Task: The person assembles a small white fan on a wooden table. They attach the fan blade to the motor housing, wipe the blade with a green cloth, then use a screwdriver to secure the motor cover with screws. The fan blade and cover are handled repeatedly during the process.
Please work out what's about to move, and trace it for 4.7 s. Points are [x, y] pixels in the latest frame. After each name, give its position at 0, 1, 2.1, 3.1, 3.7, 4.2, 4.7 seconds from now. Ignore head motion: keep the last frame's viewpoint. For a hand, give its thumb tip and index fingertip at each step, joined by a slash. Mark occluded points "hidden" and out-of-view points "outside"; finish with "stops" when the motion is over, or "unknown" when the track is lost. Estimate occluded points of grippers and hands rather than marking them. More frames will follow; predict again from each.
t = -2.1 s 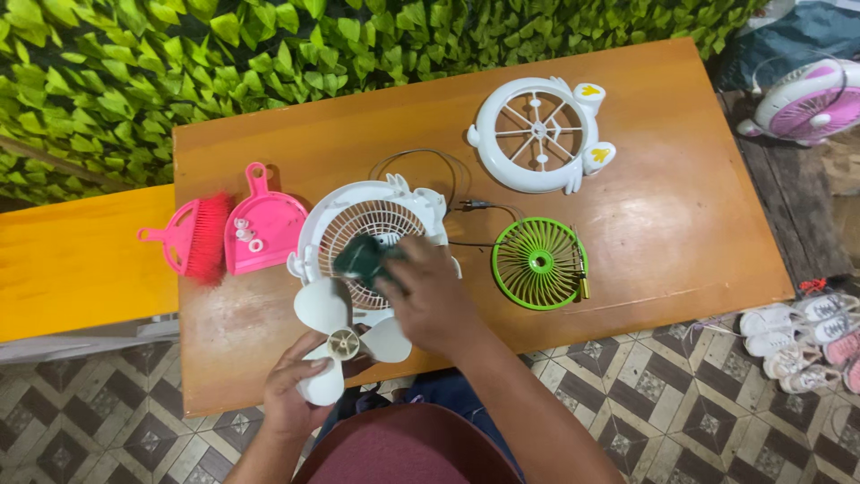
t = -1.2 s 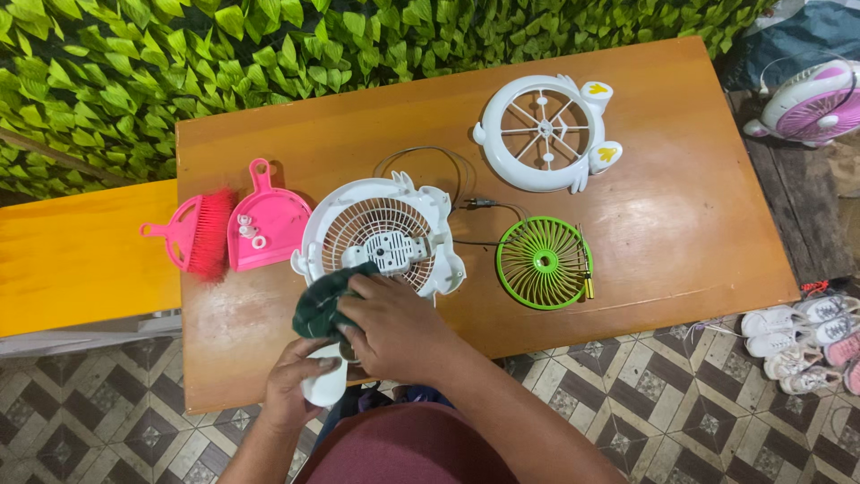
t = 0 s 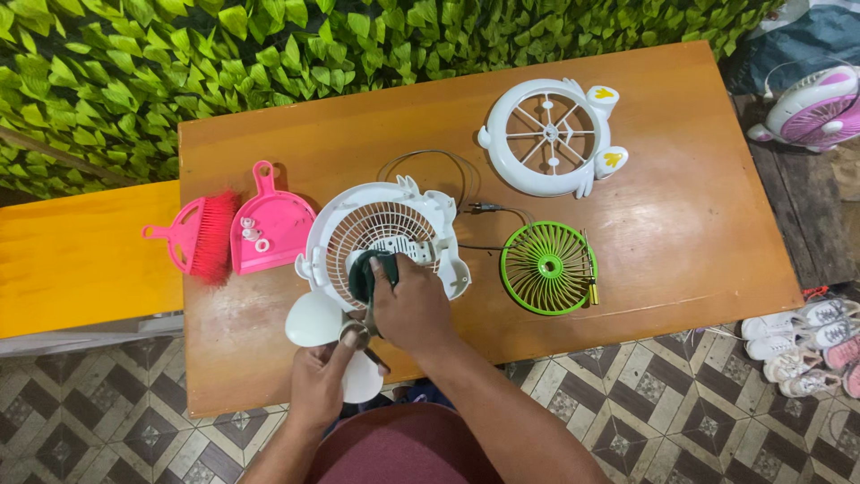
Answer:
white three-blade fan propeller: [352, 336] [386, 338] [350, 355] [344, 301] [381, 311] [440, 297] [522, 269]
dark green plaid cloth: [372, 276] [392, 263] [399, 296] [395, 294] [431, 294] [522, 323] [532, 317]
left hand: [352, 341]/[360, 324] [331, 352]/[353, 319] [287, 319]/[339, 303] [307, 322]/[326, 308] [353, 335]/[374, 331] [380, 302]/[397, 314] [284, 305]/[293, 300]
right hand: [373, 261]/[384, 274] [384, 261]/[380, 268] [373, 306]/[378, 300] [386, 286]/[387, 278] [407, 288]/[409, 275] [489, 331]/[505, 305] [526, 330]/[530, 311]

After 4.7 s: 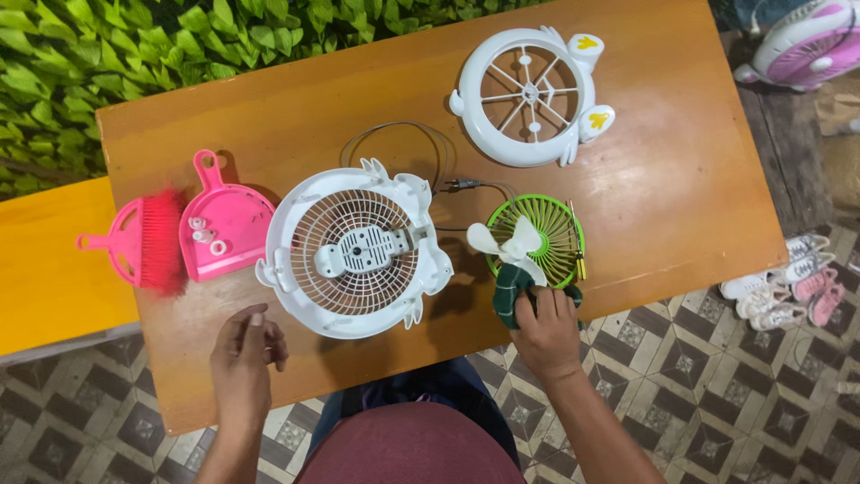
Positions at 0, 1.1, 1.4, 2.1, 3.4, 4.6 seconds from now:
white three-blade fan propeller: [511, 251] [516, 228] [513, 229] stops
dark green plaid cloth: [521, 293] [601, 224] stops
white fan housing with motor: [353, 251] [358, 238] [357, 241] [365, 241] [371, 237] [373, 246]
left hand: [256, 319]/[266, 309] [292, 296]/[318, 308] [298, 302]/[326, 312] [290, 318]/[318, 310] [280, 324]/[269, 317] [388, 266]/[359, 217]
right hand: [519, 314]/[521, 296] [532, 245]/[536, 230] [481, 252]/[479, 237] [477, 249]/[473, 235] [241, 189]/[251, 192] [576, 263]/[593, 257]

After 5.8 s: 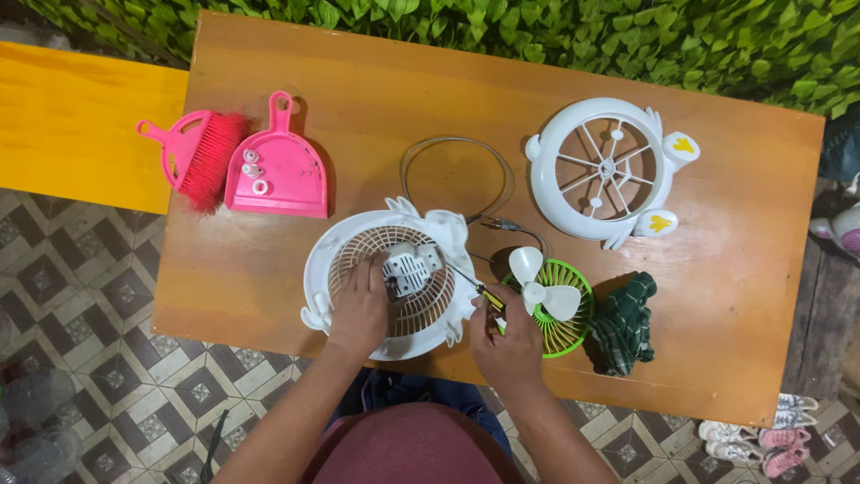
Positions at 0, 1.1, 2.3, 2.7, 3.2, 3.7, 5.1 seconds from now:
yellow and black screwdriver: [484, 292] [441, 274] hidden hidden hidden hidden hidden
left hand: [401, 304]/[381, 253] [401, 301]/[387, 251] [404, 293]/[382, 244] [382, 294]/[371, 259] [376, 290]/[369, 263] [376, 289]/[372, 266] [310, 277]/[287, 259]
right hand: [477, 302]/[489, 288] [432, 285]/[453, 292] [434, 285]/[435, 268] [439, 283]/[433, 253] [431, 279]/[431, 258] [432, 282]/[439, 262] [432, 268]/[441, 259]

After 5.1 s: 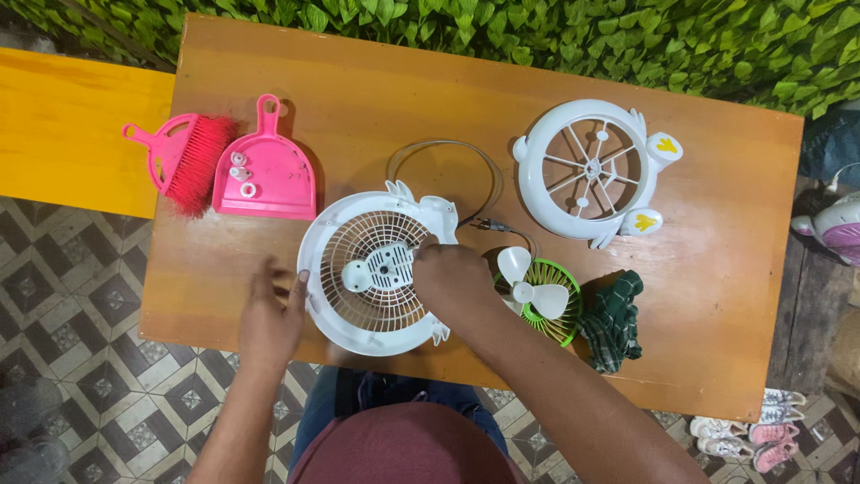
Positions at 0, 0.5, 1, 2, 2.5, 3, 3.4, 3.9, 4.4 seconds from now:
left hand: [301, 277]/[277, 259] [309, 274]/[307, 281] stops
right hand: [423, 267]/[432, 258] [430, 274]/[424, 246] [429, 275]/[420, 245] [428, 259]/[428, 250] [428, 258]/[430, 250] [432, 261]/[434, 250] [424, 263]/[421, 244] [414, 258]/[434, 255] [411, 262]/[416, 247]

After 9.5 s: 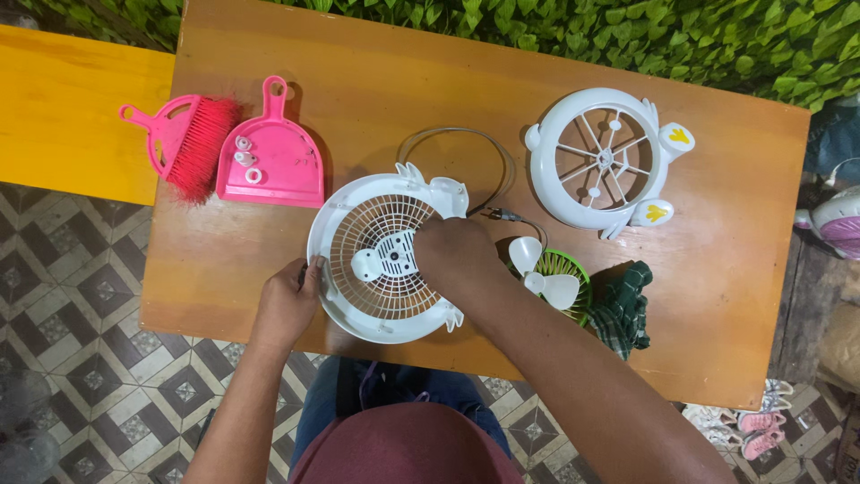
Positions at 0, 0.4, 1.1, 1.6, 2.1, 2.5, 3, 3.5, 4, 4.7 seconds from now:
yellow and black screwdriver: hidden hidden hidden hidden hidden hidden hidden hidden [412, 307] [371, 303]
left hand: [320, 259]/[313, 276] [320, 260]/[313, 279] [320, 262]/[316, 288] [319, 258]/[317, 281] [318, 256]/[316, 282] [313, 254]/[310, 281] [316, 258]/[312, 285] [314, 262]/[308, 293] [321, 283]/[326, 294] [317, 288]/[326, 292]
right hand: [437, 255]/[437, 242] [444, 252]/[449, 242] [441, 248]/[449, 226] [446, 243]/[450, 236] [420, 237]/[436, 220] [422, 230]/[433, 213] [423, 238]/[432, 224] [414, 232]/[424, 223] [401, 309]/[417, 300] [365, 322]/[372, 320]

